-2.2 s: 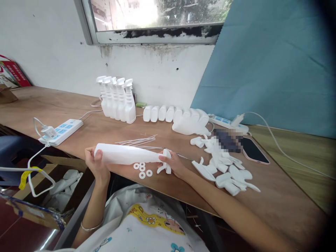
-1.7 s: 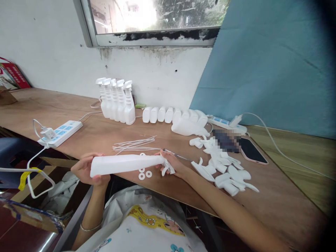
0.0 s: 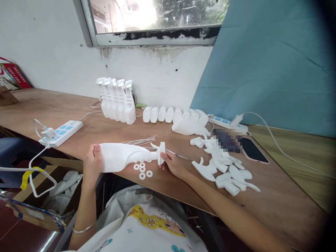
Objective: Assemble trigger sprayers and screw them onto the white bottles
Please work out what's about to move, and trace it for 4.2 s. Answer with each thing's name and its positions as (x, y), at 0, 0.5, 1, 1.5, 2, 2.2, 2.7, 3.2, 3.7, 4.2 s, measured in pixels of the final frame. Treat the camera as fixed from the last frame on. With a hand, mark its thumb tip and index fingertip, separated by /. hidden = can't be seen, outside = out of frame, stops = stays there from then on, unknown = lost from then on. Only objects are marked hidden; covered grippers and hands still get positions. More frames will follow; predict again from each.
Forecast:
white spray bottle with trigger head: (129, 155) (132, 149) (133, 140) (133, 130) (132, 113) (132, 113) (134, 113) (137, 106) stops
left hand: (97, 146)/(100, 148) (120, 147)/(109, 132) (149, 141)/(163, 134) (142, 132)/(145, 123) (136, 109)/(135, 101) (136, 114)/(131, 103) (131, 129)/(132, 119) (136, 120)/(137, 112) (143, 147)/(145, 146) (140, 159)/(145, 158)
right hand: (162, 153)/(161, 162) (165, 149)/(163, 159) (167, 148)/(164, 157) (171, 149)/(162, 156) (167, 150)/(162, 157) (164, 151)/(161, 157) (161, 153)/(161, 157) (160, 153)/(161, 157) (173, 156)/(168, 153) (205, 173)/(212, 166)

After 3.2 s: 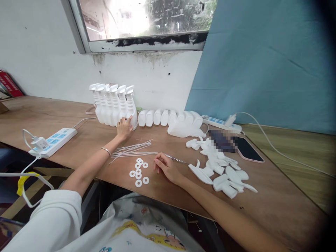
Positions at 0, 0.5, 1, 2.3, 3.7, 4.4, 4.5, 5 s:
white trigger sprayer head: (201, 173) (201, 173) (199, 173) (162, 177) (165, 182) (162, 181) (162, 182) (166, 182)
white ring washer: hidden hidden (137, 162) (143, 179) (160, 179) (161, 179) (160, 179) (162, 177)
left hand: (131, 125)/(131, 117) (138, 153)/(140, 152) (135, 165)/(140, 164) (156, 176)/(154, 174) (161, 185)/(161, 181) (161, 187)/(162, 182) (161, 188)/(162, 183) (163, 185)/(161, 181)
right hand: (155, 159)/(156, 163) (169, 160)/(164, 158) (201, 177)/(208, 169) (161, 186)/(160, 169) (167, 187)/(162, 183) (168, 189)/(159, 182) (169, 189)/(160, 183) (167, 190)/(164, 180)

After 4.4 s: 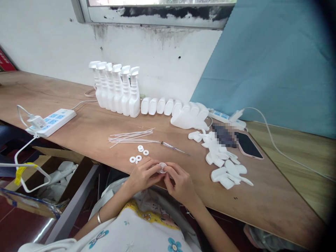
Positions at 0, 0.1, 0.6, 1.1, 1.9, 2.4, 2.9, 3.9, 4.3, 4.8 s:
white trigger sprayer head: (163, 169) (163, 169) (167, 169) (166, 169) (165, 170) (162, 165) (160, 164) (157, 164) (152, 161) (120, 143)
thin white dip tube: (140, 141) (140, 141) (140, 141) (140, 141) (140, 141) (137, 148) (177, 130) (176, 146) (147, 131) (127, 108)
left hand: (162, 174)/(163, 170) (162, 175)/(163, 170) (163, 172)/(162, 168) (163, 171)/(162, 168) (161, 172)/(162, 167) (161, 169)/(160, 163) (161, 168)/(159, 158) (161, 168)/(159, 158) (154, 161)/(149, 155) (122, 140)/(117, 140)
right hand: (169, 176)/(161, 169) (169, 176)/(161, 170) (167, 177)/(165, 168) (166, 175)/(166, 164) (167, 144)/(162, 143) (163, 142)/(162, 144) (158, 158)/(161, 158) (160, 160)/(159, 162) (160, 129)/(161, 114) (144, 111)/(139, 99)

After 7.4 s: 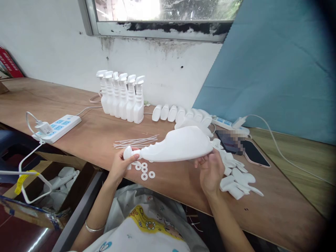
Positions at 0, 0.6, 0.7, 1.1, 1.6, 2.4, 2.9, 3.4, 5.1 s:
white plastic bottle: hidden (170, 148) (170, 149) (176, 153) (176, 159) (176, 156) (168, 169) (169, 160) (175, 155)
white trigger sprayer head: (130, 155) (125, 154) (124, 153) (127, 155) (133, 160) (126, 158) (124, 164) (125, 163) (197, 122)
left hand: (139, 155)/(138, 151) (134, 151)/(134, 149) (132, 150)/(133, 148) (135, 157)/(134, 151) (142, 165)/(143, 155) (137, 160)/(135, 156) (132, 150)/(135, 156) (131, 152)/(138, 150) (186, 158)/(178, 136)

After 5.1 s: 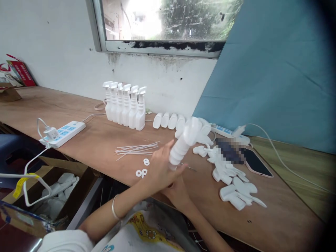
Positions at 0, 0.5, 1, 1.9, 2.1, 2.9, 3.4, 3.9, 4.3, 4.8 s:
white plastic bottle: (173, 160) (150, 121) (148, 116) stops
white trigger sprayer head: (192, 130) (156, 93) (150, 94) stops
white trigger sprayer head: (200, 150) (200, 150) (200, 150) (200, 150) (201, 149) (186, 151) (158, 166) (174, 158) (158, 165) (159, 166)
white ring washer: hidden hidden (140, 172) (140, 172) (140, 172) (140, 172) (140, 172) (147, 166) (147, 164) (151, 162)
left hand: (185, 164)/(177, 143) (152, 134)/(147, 129) (147, 125)/(142, 115) (161, 140)/(166, 134) (157, 161)/(162, 155) (154, 174)/(156, 160) (149, 168)/(149, 155) (147, 167)/(148, 165) (149, 166)/(148, 165) (155, 163)/(153, 158)
right hand: (158, 181)/(169, 158) (159, 179)/(173, 157) (159, 180)/(164, 161) (198, 169)/(200, 160) (206, 159)/(205, 150) (190, 153)/(190, 146) (170, 169)/(165, 164) (177, 163)/(178, 155) (166, 172)/(163, 165) (165, 172)/(163, 169)

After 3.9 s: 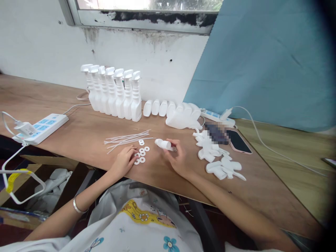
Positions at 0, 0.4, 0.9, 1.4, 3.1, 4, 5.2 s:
white trigger sprayer head: (164, 145) (148, 153) (149, 154) (148, 156) stops
left hand: (138, 156)/(138, 155) (139, 155)/(138, 154) (145, 152)/(143, 147) (147, 153)/(146, 152) (142, 230)/(158, 233) (150, 161)/(151, 157) (150, 162)/(150, 160)
right hand: (166, 150)/(167, 142) (156, 159)/(153, 153) (156, 159)/(153, 156) (156, 160)/(153, 157) (156, 158)/(153, 154) (154, 162)/(150, 157) (154, 163)/(151, 159)

